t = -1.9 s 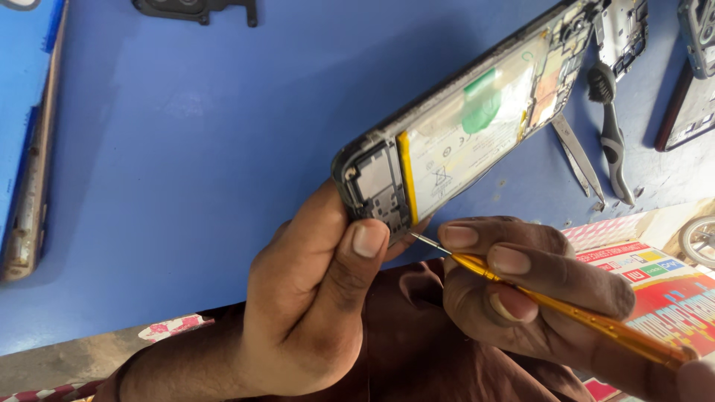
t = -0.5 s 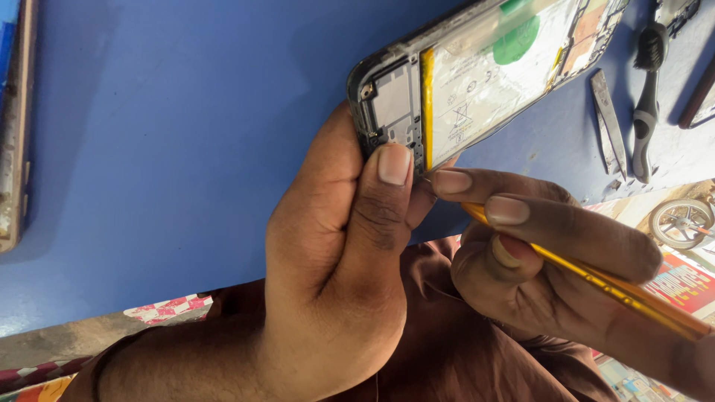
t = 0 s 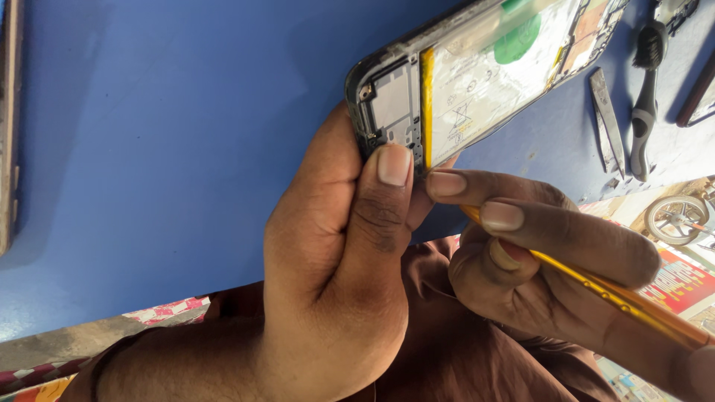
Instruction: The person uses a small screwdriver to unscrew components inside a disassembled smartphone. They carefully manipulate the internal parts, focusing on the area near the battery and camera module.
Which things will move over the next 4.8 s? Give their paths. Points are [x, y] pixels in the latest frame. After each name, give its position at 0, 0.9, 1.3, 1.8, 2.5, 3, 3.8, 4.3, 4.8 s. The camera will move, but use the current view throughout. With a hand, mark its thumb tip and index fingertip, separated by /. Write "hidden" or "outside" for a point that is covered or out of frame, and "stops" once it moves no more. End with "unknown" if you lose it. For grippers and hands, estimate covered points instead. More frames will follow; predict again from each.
opened smartphone with exposed white battery: [498, 69] [490, 90] [489, 88] [489, 83] [491, 90] [496, 84] [492, 99] [495, 93] [499, 93]
small gold screwdriver: [572, 272] [574, 248] [570, 264] [564, 275] [569, 266] [571, 272] [573, 257] [571, 266] [568, 280]
left hand: [385, 166]/[426, 114] [392, 167]/[426, 116] [387, 167]/[416, 110] [383, 169]/[404, 96] [383, 162]/[423, 108] [381, 162]/[411, 97] [392, 162]/[432, 111] [383, 165]/[424, 117] [386, 183]/[416, 116]
right hand: [505, 225]/[458, 203] [568, 220]/[549, 221] [559, 215]/[571, 190] [488, 249]/[534, 213] [538, 243]/[486, 207] [515, 238]/[471, 211] [561, 233]/[518, 212] [528, 233]/[494, 207] [510, 239]/[480, 204]

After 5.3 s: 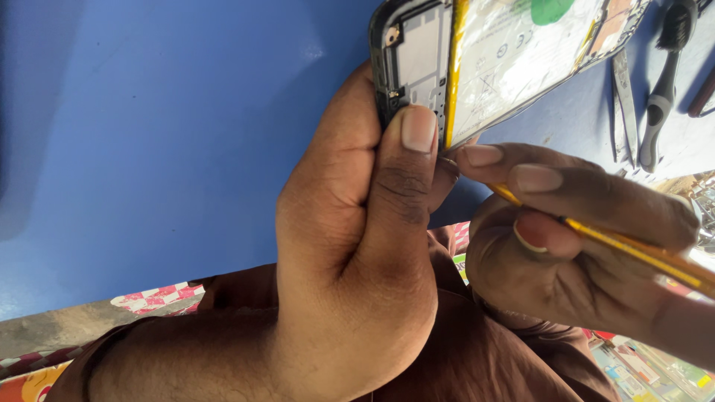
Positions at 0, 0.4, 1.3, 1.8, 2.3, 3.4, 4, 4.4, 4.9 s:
opened smartphone with exposed white battery: [528, 48] [523, 50] [522, 50] [534, 64] [536, 73] [541, 67] [527, 77] [524, 73] [519, 63]
small gold screwdriver: [587, 231] [582, 231] [589, 266] [616, 208] [611, 230] [606, 157] [594, 145] [593, 144] [591, 166]
left hand: [411, 128]/[440, 67] [417, 118]/[445, 70] [408, 147]/[431, 79] [415, 137]/[464, 108] [413, 134]/[455, 89] [438, 129]/[465, 93] [442, 129]/[471, 91] [438, 129]/[465, 87] [432, 118]/[461, 74]
right hand: [535, 234]/[498, 186] [525, 208]/[531, 184] [519, 207]/[465, 185] [589, 175]/[592, 159] [608, 158]/[587, 139] [634, 168]/[607, 119] [624, 157]/[590, 110] [619, 158]/[583, 114] [601, 178]/[580, 130]

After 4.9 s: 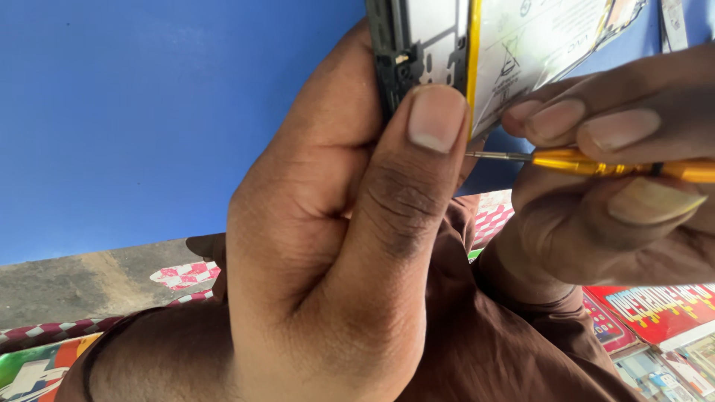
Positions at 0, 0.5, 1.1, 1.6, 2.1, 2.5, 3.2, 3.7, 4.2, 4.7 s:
opened smartphone with exposed white battery: [545, 22] [545, 39] [550, 64] [546, 64] [550, 72] [549, 65] [586, 73] [514, 91] [469, 159] [449, 136]
small gold screwdriver: [648, 169] [636, 235] [627, 224] [633, 236] [640, 236] [652, 227] outside outside outside outside
left hand: [418, 104]/[467, 44] [411, 96]/[470, 43] [415, 114]/[476, 45] [407, 124]/[461, 72] [413, 108]/[475, 43] [408, 128]/[472, 64] unknown
right hand: [662, 185]/[635, 118] [530, 178]/[589, 140] [538, 223]/[562, 168] [532, 218]/[568, 177] [599, 211]/[614, 160] [658, 211]/[633, 143] outside outside outside outside

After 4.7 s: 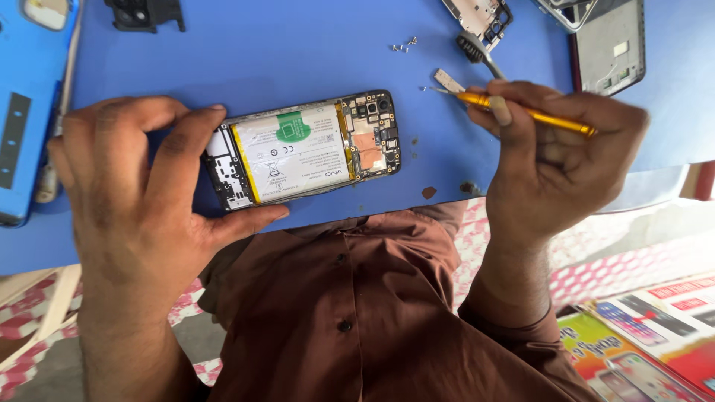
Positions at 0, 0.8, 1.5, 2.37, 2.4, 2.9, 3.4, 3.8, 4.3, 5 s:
opened smartphone with exposed white battery: [299, 152] [300, 149] [310, 146] [321, 143] [321, 142] [321, 141] [307, 152] [300, 131] [314, 117] [345, 96]
small gold screwdriver: [518, 111] [520, 129] [534, 139] [537, 137] [537, 137] [529, 138] [528, 136] [528, 140] [402, 209] [339, 214]
left hand: [286, 210]/[209, 119] [279, 212]/[208, 119] [247, 221]/[207, 119] [253, 203]/[237, 114] [254, 205]/[237, 117] [248, 206]/[219, 127] [207, 162]/[184, 127] [220, 167]/[209, 157] [181, 134]/[190, 129] [280, 185]/[272, 172]
right hand: [516, 84]/[557, 98] [525, 108]/[580, 116] [541, 132]/[589, 114] [543, 133]/[591, 106] [542, 133]/[590, 106] [539, 134]/[525, 127] [540, 133]/[520, 126] [543, 136]/[524, 130] [361, 214]/[339, 204] [307, 223]/[292, 201]

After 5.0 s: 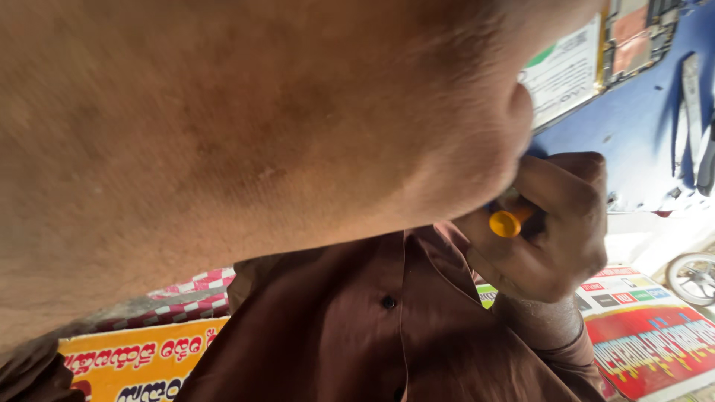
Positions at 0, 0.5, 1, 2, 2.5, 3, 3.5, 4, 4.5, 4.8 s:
small gold screwdriver: [512, 220] [635, 224] [585, 191] [593, 192] [603, 197] [621, 212] [613, 207] [566, 183] [587, 197] [623, 211]
left hand: [427, 159]/[421, 139] [365, 169]/[365, 146] [290, 224]/[305, 189] [367, 211]/[374, 209] [377, 204]/[375, 210] [373, 202]/[381, 207] [367, 200]/[381, 204] [368, 201]/[381, 205] [374, 197]/[383, 198] [372, 204]/[382, 197]
right hand: [438, 210]/[452, 190] [590, 246]/[605, 200] [556, 208]/[643, 161] [588, 203]/[541, 172] [600, 213]/[549, 183] [602, 231]/[554, 202] [589, 211]/[536, 196] [560, 187]/[484, 163] [577, 208]/[511, 183] [580, 222]/[539, 197]

